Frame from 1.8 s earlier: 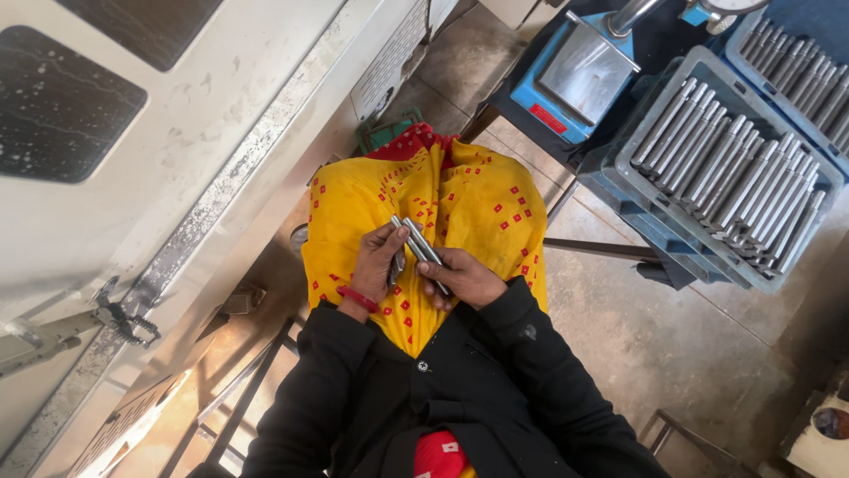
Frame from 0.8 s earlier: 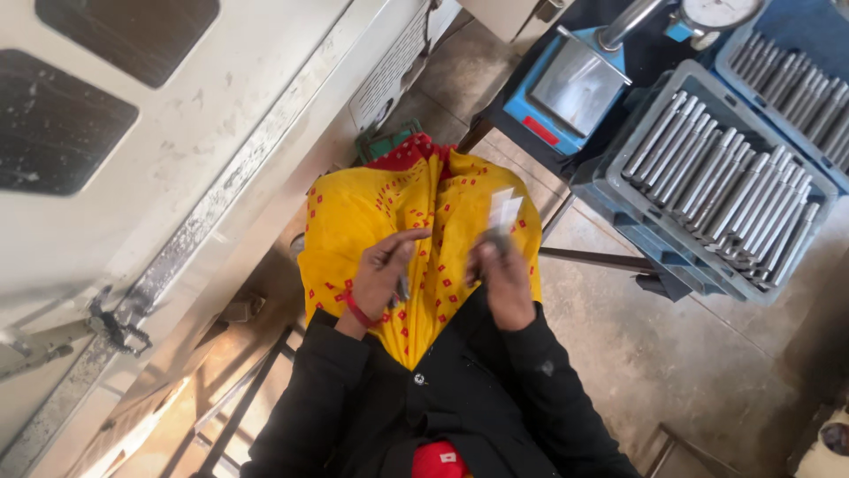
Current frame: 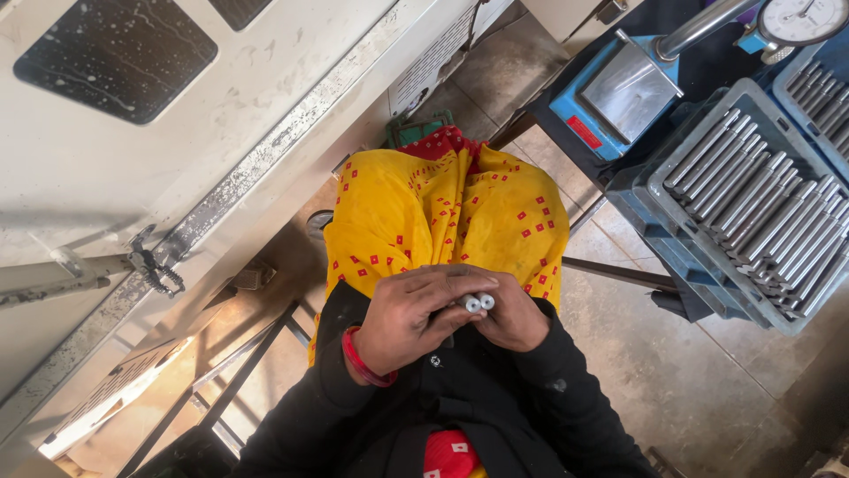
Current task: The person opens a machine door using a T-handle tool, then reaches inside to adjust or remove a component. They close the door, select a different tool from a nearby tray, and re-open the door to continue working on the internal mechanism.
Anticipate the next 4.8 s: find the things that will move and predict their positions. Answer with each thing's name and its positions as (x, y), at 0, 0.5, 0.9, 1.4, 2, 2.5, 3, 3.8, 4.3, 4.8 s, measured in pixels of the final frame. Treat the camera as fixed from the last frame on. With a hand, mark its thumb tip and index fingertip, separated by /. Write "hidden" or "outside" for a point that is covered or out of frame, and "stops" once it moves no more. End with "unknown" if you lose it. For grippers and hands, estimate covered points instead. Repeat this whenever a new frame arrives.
pair of machined steel rods: (479, 303) (430, 273) (432, 267) (439, 270) (441, 274) (443, 273) (422, 294) (608, 254) (623, 251) (492, 271)
flat slotted metal gauge plate: (433, 309) (413, 319) (386, 306) (396, 310) (402, 313) (403, 312) hidden hidden hidden hidden
left hand: (481, 315)/(490, 284) (419, 269)/(440, 265) (380, 242)/(413, 243) (395, 247)/(426, 250) (407, 253)/(434, 255) (410, 252)/(435, 254) (432, 287)/(440, 268) (491, 328)/(512, 295) (491, 320)/(500, 305) (480, 298)/(480, 255)
right hand: (456, 306)/(448, 287) (444, 307)/(439, 266) (438, 298)/(451, 258) (434, 303)/(449, 264) (432, 307)/(443, 268) (431, 310)/(441, 269) (452, 287)/(456, 247) (611, 250)/(595, 241) (635, 241)/(629, 229) (489, 278)/(480, 261)

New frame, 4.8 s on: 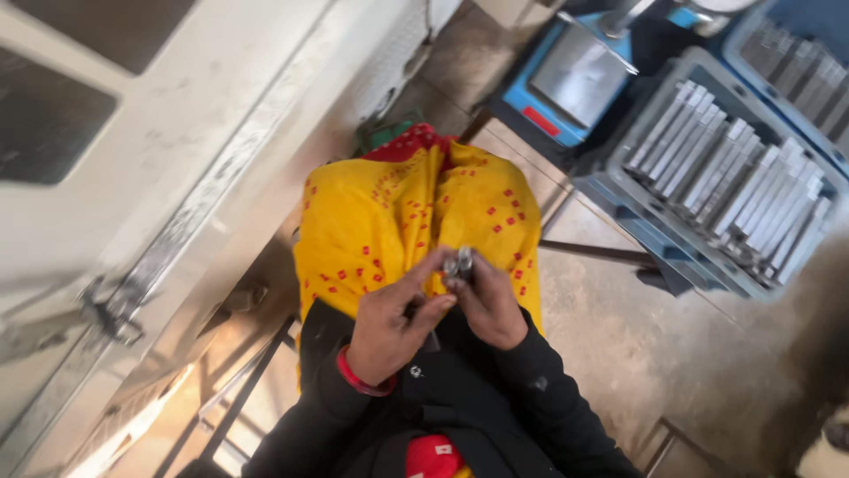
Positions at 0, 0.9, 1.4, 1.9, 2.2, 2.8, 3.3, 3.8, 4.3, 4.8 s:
pair of machined steel rods: (458, 267) (443, 311) (434, 332) (424, 287) (437, 316) (433, 325) (362, 300) (235, 374) outside hidden
flat slotted metal gauge plate: hidden (415, 371) (383, 367) (409, 360) (401, 358) (386, 354) (373, 350) (380, 289) (415, 233) (413, 217)
left hand: (447, 297)/(440, 254) (428, 320)/(426, 284) (423, 311)/(442, 318) (422, 304)/(428, 296) (431, 325)/(433, 298) (426, 333)/(433, 303) (382, 298)/(381, 282) (247, 384)/(230, 371) outside outside
right hand: (458, 274)/(447, 257) (418, 317)/(412, 288) (434, 330)/(414, 338) (428, 327)/(419, 301) (432, 318)/(415, 306) (422, 327)/(400, 307) (411, 315)/(409, 302) (400, 279)/(391, 280) (418, 215)/(407, 223) (406, 231)/(394, 238)

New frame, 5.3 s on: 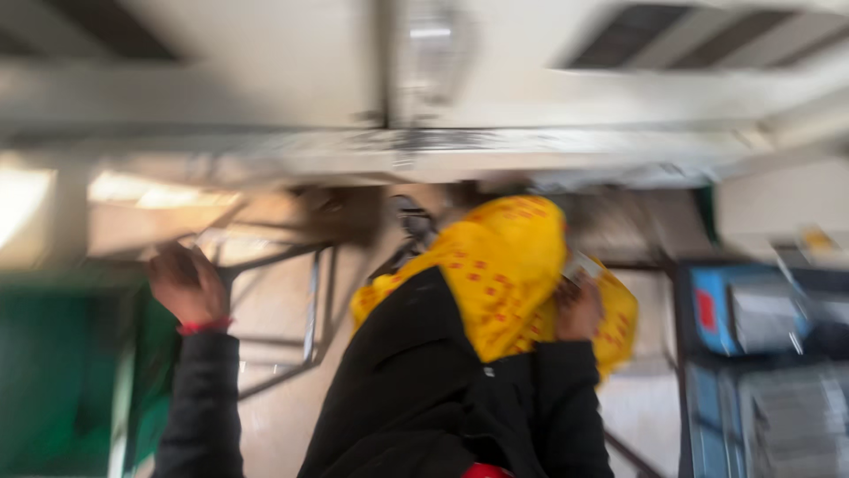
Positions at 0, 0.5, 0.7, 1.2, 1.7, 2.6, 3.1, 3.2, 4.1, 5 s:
flat slotted metal gauge plate: (581, 268) (632, 263) (710, 290) (734, 301) (749, 314) stops
steel rod: hidden hidden hidden hidden hidden hidden hidden hidden (804, 371) (833, 387)
steel rod: hidden hidden hidden hidden hidden hidden hidden hidden (810, 380) (828, 396)
left hand: (195, 247)/(191, 244) (567, 246)/(575, 248) (554, 242)/(564, 245) (540, 236)/(548, 239) stops
right hand: (587, 274)/(579, 267) (638, 276)/(625, 269) (706, 307)/(696, 294) (715, 313)/(714, 304) (715, 319)/(708, 313) (792, 349)/(828, 357) (791, 350)/(837, 353) (788, 351)/(829, 352) (811, 369)/outside outside

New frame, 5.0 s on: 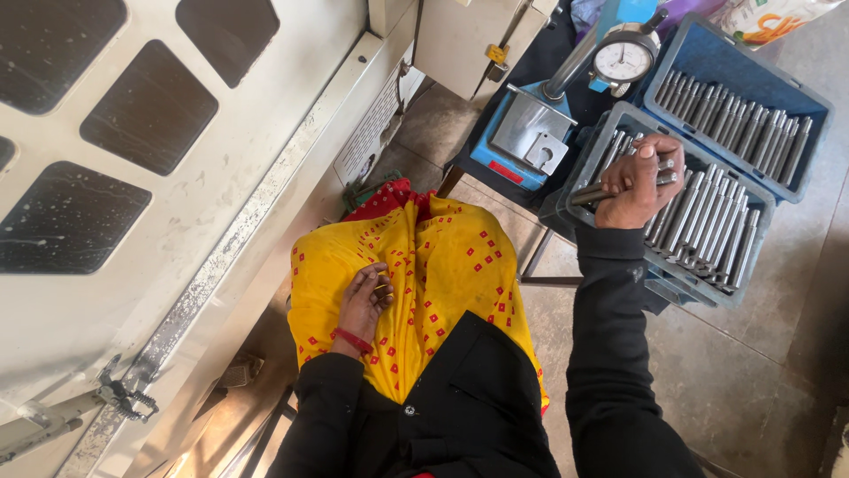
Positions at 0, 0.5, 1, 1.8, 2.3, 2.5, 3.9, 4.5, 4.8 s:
steel rod: (621, 179) (548, 228) (364, 321) (361, 312) (353, 313) (348, 313) (350, 307) stops
steel rod: (625, 189) (551, 236) (375, 323) (361, 295) (355, 301) (352, 305) (357, 301) stops
left hand: (372, 274)/(382, 268) (379, 281)/(394, 276) (349, 285)/(374, 291) (335, 286)/(345, 265) (327, 289)/(337, 270) (322, 290)/(330, 274) (337, 285)/(342, 268) (340, 290)/(342, 271) (340, 294)/(336, 275)
right hand: (649, 146)/(644, 151) (528, 215)/(518, 228) (357, 357)/(350, 349) (390, 327)/(379, 301) (382, 327)/(379, 312) (378, 330)/(375, 316) (370, 339)/(372, 309) (381, 331)/(380, 302) (392, 311)/(386, 303)

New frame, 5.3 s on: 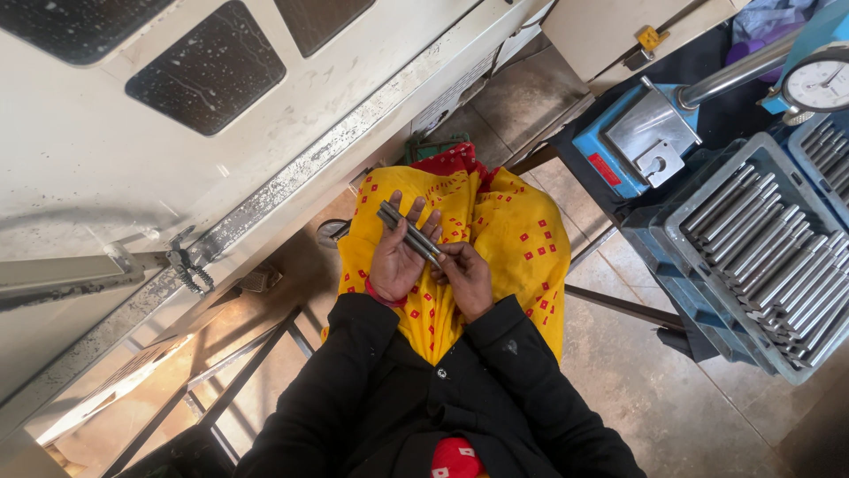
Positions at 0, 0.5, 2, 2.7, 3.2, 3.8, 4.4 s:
left hand: (400, 222)/(399, 196) (394, 220)/(400, 197) (418, 227)/(421, 202) (412, 222)/(418, 202) (410, 221)/(415, 202) (409, 221)/(415, 203) (427, 233)/(433, 205)

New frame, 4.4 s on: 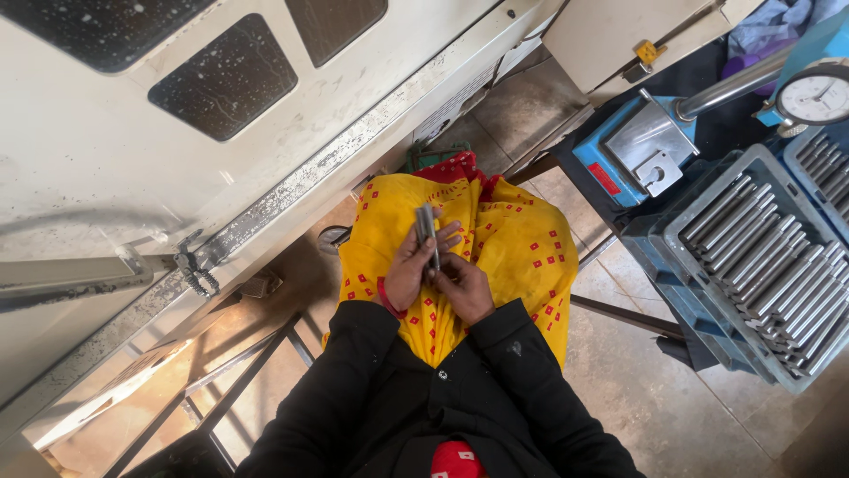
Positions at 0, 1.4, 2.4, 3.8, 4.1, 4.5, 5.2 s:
steel rod: (424, 239) (130, 371) (169, 345) outside outside outside outside
steel rod: (432, 236) (440, 315) (403, 344) outside (15, 425) (2, 398) outside
left hand: (431, 239)/(437, 211) (131, 335)/(147, 305) (182, 326)/(161, 306) unknown
right hand: (434, 274)/(433, 265) (414, 308)/(406, 300) (376, 342)/(364, 331) outside outside outside outside

